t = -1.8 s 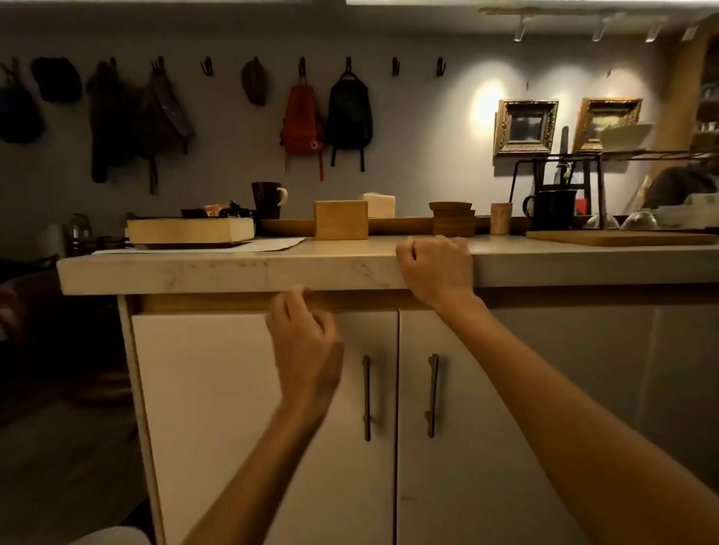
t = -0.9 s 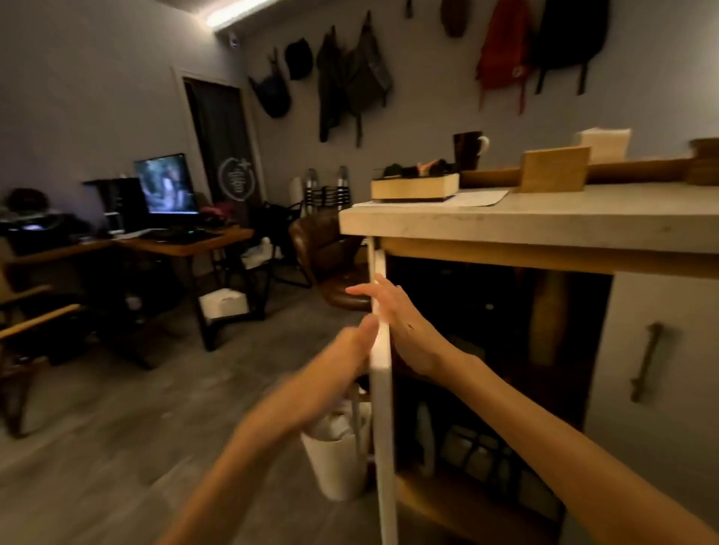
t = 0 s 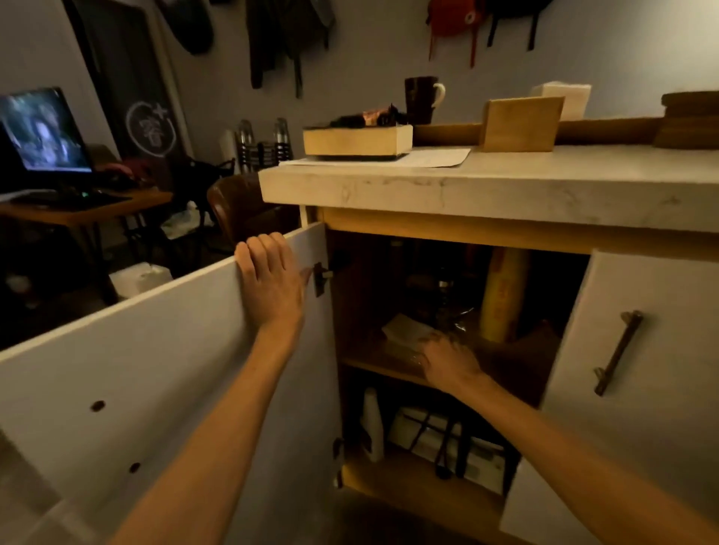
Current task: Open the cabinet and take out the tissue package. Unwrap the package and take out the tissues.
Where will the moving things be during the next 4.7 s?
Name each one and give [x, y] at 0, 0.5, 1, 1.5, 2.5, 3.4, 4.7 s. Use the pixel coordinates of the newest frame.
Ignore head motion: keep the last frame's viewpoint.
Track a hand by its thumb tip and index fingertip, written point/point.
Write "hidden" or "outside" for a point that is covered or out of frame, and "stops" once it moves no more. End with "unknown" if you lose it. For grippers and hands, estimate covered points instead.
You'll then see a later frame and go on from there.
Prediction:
white cabinet door: [197, 433] [190, 417] [197, 420] [336, 437] [391, 359] [391, 359] hidden
clear plastic bag: [433, 334] [431, 327] [375, 376] [474, 405] [648, 404] [639, 135] [562, 20]
stack of white tissues: [410, 337] [397, 332] [375, 376] [480, 381] [649, 376] [655, 104] [564, 5]
left hand: [301, 269]/[262, 240] [310, 263]/[268, 236] [292, 282]/[271, 247] [350, 325]/[390, 308] [518, 263]/[532, 173] [508, 198]/[533, 166] outside
right hand: [422, 354]/[421, 349] [380, 354]/[402, 326] [385, 400]/[394, 351] [484, 423]/[472, 383] [658, 420]/[612, 380] outside/[605, 174] outside

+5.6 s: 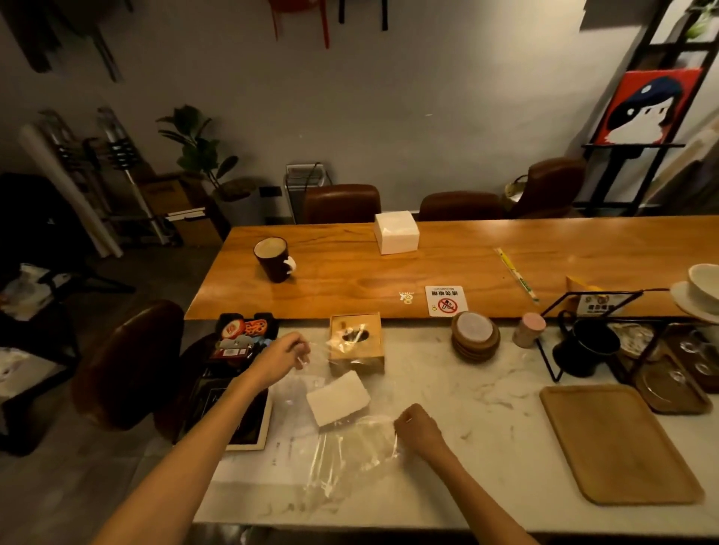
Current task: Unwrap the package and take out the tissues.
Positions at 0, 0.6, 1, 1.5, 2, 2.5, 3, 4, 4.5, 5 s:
clear plastic bag: [343, 421] [384, 346] [378, 350] [380, 352] [398, 376] [396, 367] [383, 373] [411, 364] [467, 393] [435, 375]
stack of white tissues: [338, 399] [381, 389] [383, 371] [395, 386] [413, 410] [406, 402] [390, 406] [424, 408] [440, 410] [421, 411]
left hand: [300, 347]/[307, 354] [353, 303]/[361, 299] [354, 303]/[358, 289] [328, 295]/[337, 296] [339, 321]/[347, 324] [346, 331]/[350, 312] [327, 336]/[335, 312] [421, 364]/[436, 334] [407, 343]/[409, 336] [405, 329]/[412, 322]
right hand: [401, 424]/[401, 424] [408, 293]/[400, 240] [409, 299]/[392, 293] [440, 309]/[438, 305] [476, 321]/[473, 314] [351, 322]/[353, 314] [380, 269]/[382, 267] [394, 296]/[411, 268] [483, 326]/[467, 304] [423, 323]/[424, 296]

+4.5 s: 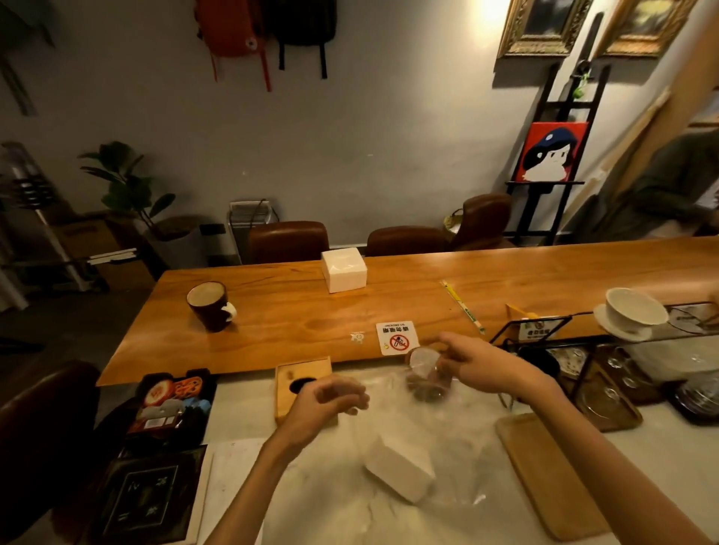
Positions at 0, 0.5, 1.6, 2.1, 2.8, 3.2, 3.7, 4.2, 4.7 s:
clear plastic bag: [425, 444] [390, 427] [379, 412] [373, 413] [450, 478] [443, 462] [433, 493] [436, 503] [438, 473]
stack of white tissues: [399, 467] [378, 473] [351, 441] [342, 434] [394, 450] [429, 462] [417, 467] [406, 466] [397, 466]
left hand: [359, 394]/[361, 384] [355, 379]/[362, 369] [308, 365]/[318, 370] [332, 327]/[319, 309] [416, 450]/[417, 470] [383, 504]/[374, 535] [394, 494]/outside [390, 452]/[378, 415] [370, 430]/[367, 441]
right hand: [435, 368]/[417, 345] [375, 370]/[374, 341] [424, 346]/[399, 335] [385, 335]/[376, 333] [434, 402]/[426, 409] [486, 370]/[482, 351] [418, 434]/[425, 428] [418, 494]/[404, 476] [417, 468]/[435, 449]

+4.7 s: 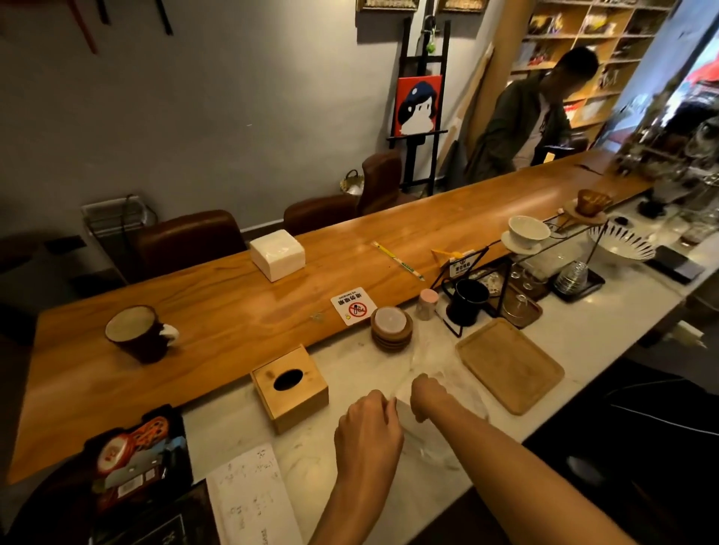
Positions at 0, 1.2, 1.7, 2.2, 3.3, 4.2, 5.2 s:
clear plastic bag: [444, 405] [402, 370] [396, 386] [409, 390] [380, 432] [191, 470] [217, 468]
stack of white tissues: [409, 414] hidden [409, 414] [423, 435] [403, 394] [385, 355] [390, 408]
left hand: [392, 392]/[388, 403] [394, 375]/[398, 383] [388, 398]/[392, 410] [395, 391]/[397, 404] [329, 408]/[322, 385] outside [363, 423]/[347, 404]
right hand: [418, 409]/[424, 388] [382, 360]/[378, 360] [390, 407]/[371, 370] [395, 436]/[379, 398] [382, 409]/[355, 373] [376, 347]/[363, 340] [384, 408]/[375, 403]

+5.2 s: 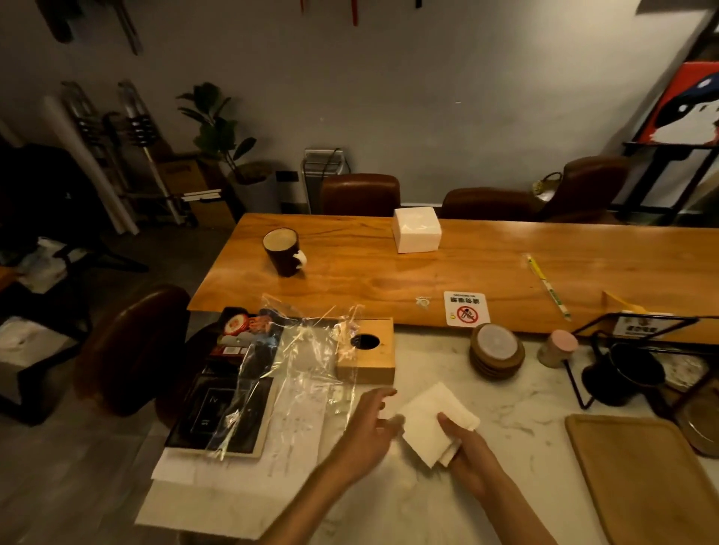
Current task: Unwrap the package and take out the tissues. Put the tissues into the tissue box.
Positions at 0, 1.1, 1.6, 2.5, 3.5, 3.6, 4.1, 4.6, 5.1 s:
stack of white tissues: [436, 423] [477, 472] [471, 468] [514, 467] stops
wooden tissue box: [366, 351] [366, 351] [366, 351] [366, 351] [397, 404] [402, 431] [405, 469] [404, 468] [407, 463]
left hand: [402, 417]/[399, 391] [473, 492]/[461, 431] [467, 499]/[448, 441] [390, 417]/[392, 404] [361, 401]/[369, 390] [364, 426]/[375, 413] [366, 484]/[370, 458] [363, 484]/[366, 461] [411, 468]/[431, 445]
right hand: [438, 421]/[434, 411] [475, 489]/[487, 456] [473, 483]/[491, 446] [525, 468]/[546, 452] [436, 402]/[422, 387] [439, 435]/[430, 417] [416, 523]/[435, 454] [434, 432]/[440, 387] [515, 416]/[514, 412]

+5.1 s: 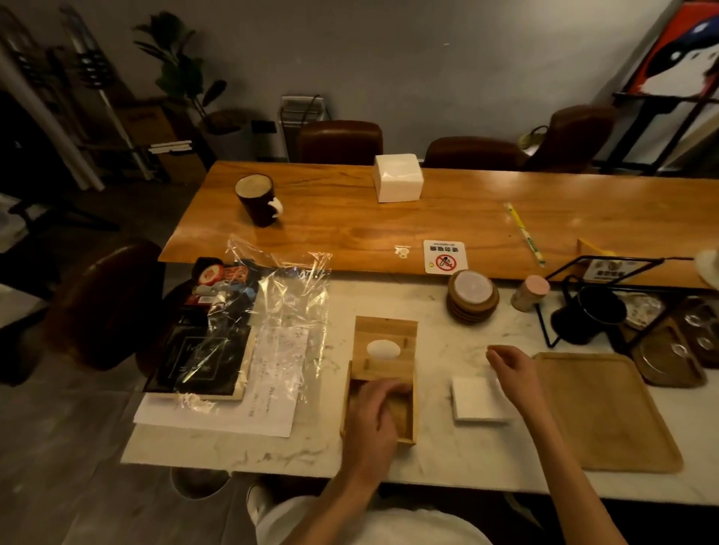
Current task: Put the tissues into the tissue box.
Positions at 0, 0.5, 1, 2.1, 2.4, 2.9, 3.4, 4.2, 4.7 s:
stack of white tissues: [481, 399] [474, 403] [492, 441] [368, 392] [365, 400] [375, 417] [374, 419] [366, 413] [377, 416]
left hand: [385, 400]/[404, 379] [460, 406]/[444, 374] [473, 440]/[485, 417] [377, 341]/[378, 320] [379, 340]/[377, 318] [378, 338]/[376, 319] [377, 336]/[376, 317] [377, 336]/[377, 318] [363, 388]/[367, 365]
right hand: [486, 354]/[486, 351] [490, 412]/[498, 403] [500, 462]/[510, 412] [374, 400]/[368, 360] [377, 394]/[363, 367] [367, 419]/[355, 393] [372, 420]/[369, 407] [379, 408]/[370, 394] [396, 415]/[390, 391]

